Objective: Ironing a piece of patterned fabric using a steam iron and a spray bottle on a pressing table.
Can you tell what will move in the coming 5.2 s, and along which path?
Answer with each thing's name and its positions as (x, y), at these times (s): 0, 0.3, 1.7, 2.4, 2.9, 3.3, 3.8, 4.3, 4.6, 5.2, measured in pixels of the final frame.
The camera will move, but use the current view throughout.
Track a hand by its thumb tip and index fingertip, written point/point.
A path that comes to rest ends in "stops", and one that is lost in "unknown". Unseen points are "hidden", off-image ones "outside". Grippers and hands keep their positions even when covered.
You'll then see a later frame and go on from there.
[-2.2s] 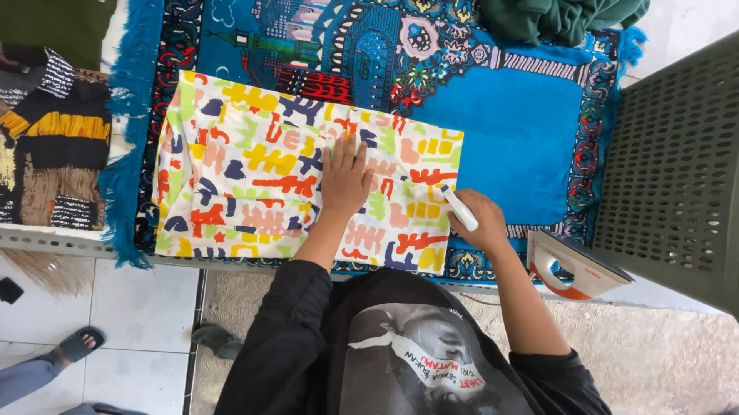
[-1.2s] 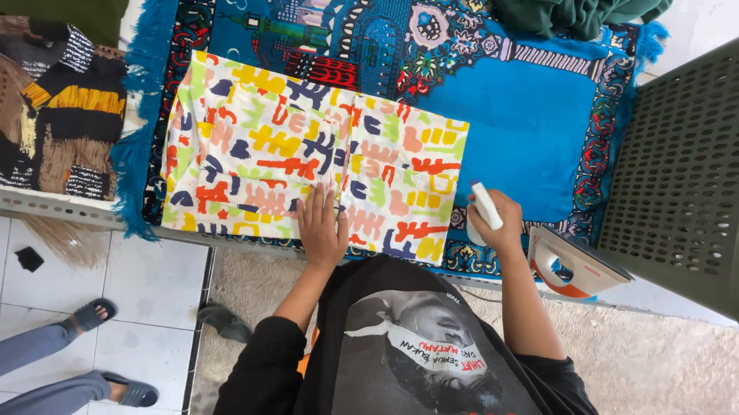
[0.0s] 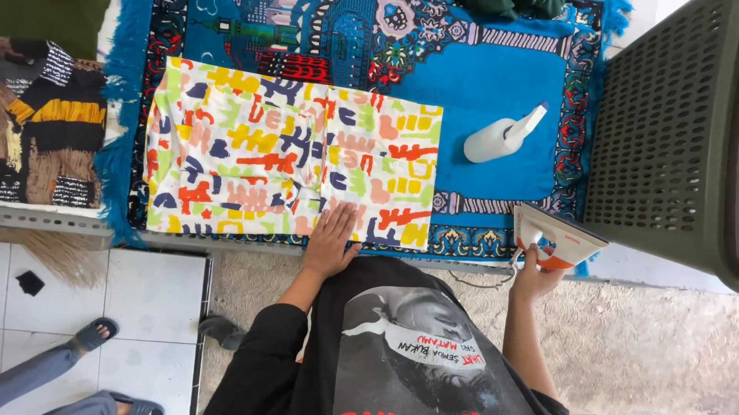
white and orange iron: (554, 239) (540, 230) (367, 115) (372, 105) (401, 121) (373, 108) (378, 111) (413, 138) (365, 130) (373, 141)
left hand: (365, 244)/(360, 211) (346, 239)/(341, 209) (339, 235)/(329, 193) stops
right hand: (530, 247)/(552, 251) (524, 250)/(529, 255) (382, 122)/(380, 107) (384, 107)/(385, 95) (410, 123)/(412, 109) (389, 110)/(389, 99) (387, 115)/(389, 102) (423, 144)/(421, 130) (384, 137)/(379, 123) (389, 146)/(385, 133)

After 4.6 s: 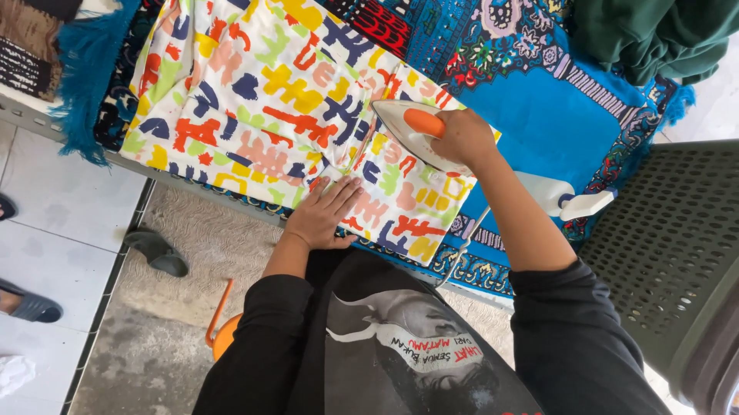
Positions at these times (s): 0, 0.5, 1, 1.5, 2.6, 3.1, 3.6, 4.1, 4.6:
white and orange iron: (419, 130) (422, 145) (434, 141) (460, 128) (442, 93) (499, 117) (520, 280) (573, 290) (564, 289)
left hand: (358, 235)/(363, 188) (358, 234)/(363, 189) (356, 236)/(361, 190) (355, 236)/(360, 190) (355, 237)/(360, 190) (356, 239)/(362, 193) (359, 242)/(366, 196) (381, 176)/(385, 153) (384, 144)/(382, 140)
right hand: (437, 146)/(434, 126) (439, 158)/(437, 140) (449, 148)/(449, 130) (469, 134)/(476, 122) (450, 92)/(457, 80) (506, 124)/(517, 116) (524, 287)/(539, 284) (548, 286)/(560, 289) (541, 280)/(543, 288)

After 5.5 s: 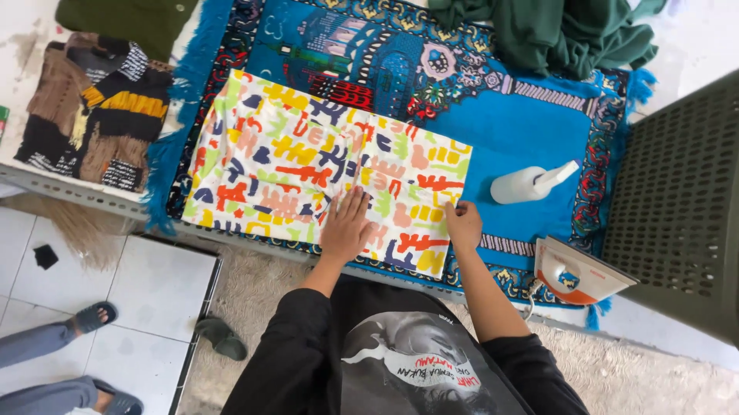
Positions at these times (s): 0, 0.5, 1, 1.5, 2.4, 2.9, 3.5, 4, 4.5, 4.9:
left hand: (374, 223)/(369, 195) (374, 223)/(368, 195) (417, 221)/(410, 204) (360, 210)/(340, 200) (346, 202)/(336, 191) (379, 194)/(371, 169) (383, 139)/(378, 118) (374, 118)/(369, 117) (383, 129)/(386, 114) (380, 233)/(376, 204)
right hand: (446, 206)/(458, 207) (449, 200)/(456, 200) (458, 199)/(463, 198) (378, 156)/(366, 152) (371, 159)/(366, 141) (432, 193)/(453, 170) (434, 160)/(453, 142) (436, 163)/(457, 142) (443, 164)/(459, 142) (414, 237)/(428, 210)

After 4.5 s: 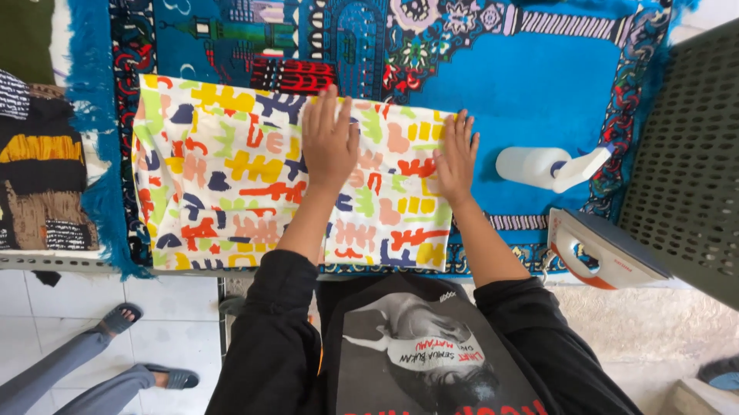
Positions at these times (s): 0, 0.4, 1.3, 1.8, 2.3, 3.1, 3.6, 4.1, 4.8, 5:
colorful patterned fabric: (292, 179) (292, 179) (292, 179) (292, 179) (292, 179) (320, 188) (313, 185) (290, 176) (284, 177) (283, 176)
left hand: (354, 125)/(353, 105) (374, 245)/(363, 215) (339, 218)/(326, 186) (339, 221)/(326, 186) (397, 223)/(387, 190) (483, 152)/(491, 137) (466, 134)/(469, 132) (278, 87)/(283, 88) (198, 81)/(206, 87) (194, 84)/(204, 91)
right hand: (435, 148)/(451, 115) (412, 238)/(424, 205) (437, 189)/(451, 190) (440, 195)/(440, 189) (475, 223)/(487, 218) (464, 270)/(467, 266) (430, 287)/(433, 276) (254, 261)/(259, 258) (200, 249)/(201, 246) (183, 273)/(189, 245)

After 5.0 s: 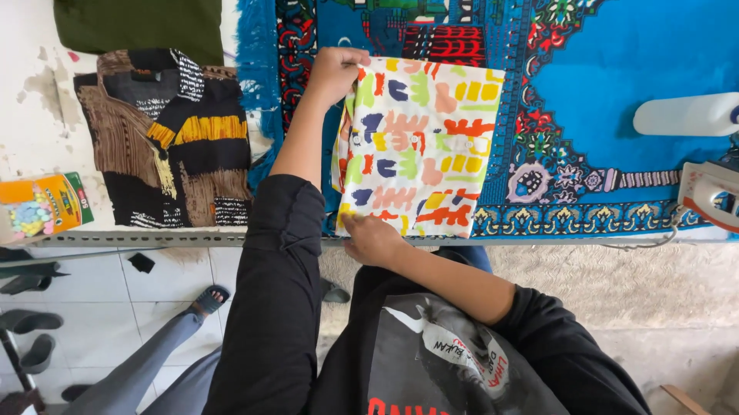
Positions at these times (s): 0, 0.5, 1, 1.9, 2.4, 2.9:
left hand: (365, 59)/(370, 65) (363, 67)/(359, 45) (398, 203)/(399, 169) (346, 229)/(340, 228) (353, 233)/(343, 236) (366, 225)/(354, 209)
right hand: (346, 243)/(343, 217) (452, 203)/(467, 179) (442, 217)/(460, 187) (470, 236)/(471, 237) (473, 238)/(470, 237) (468, 227)/(476, 217)

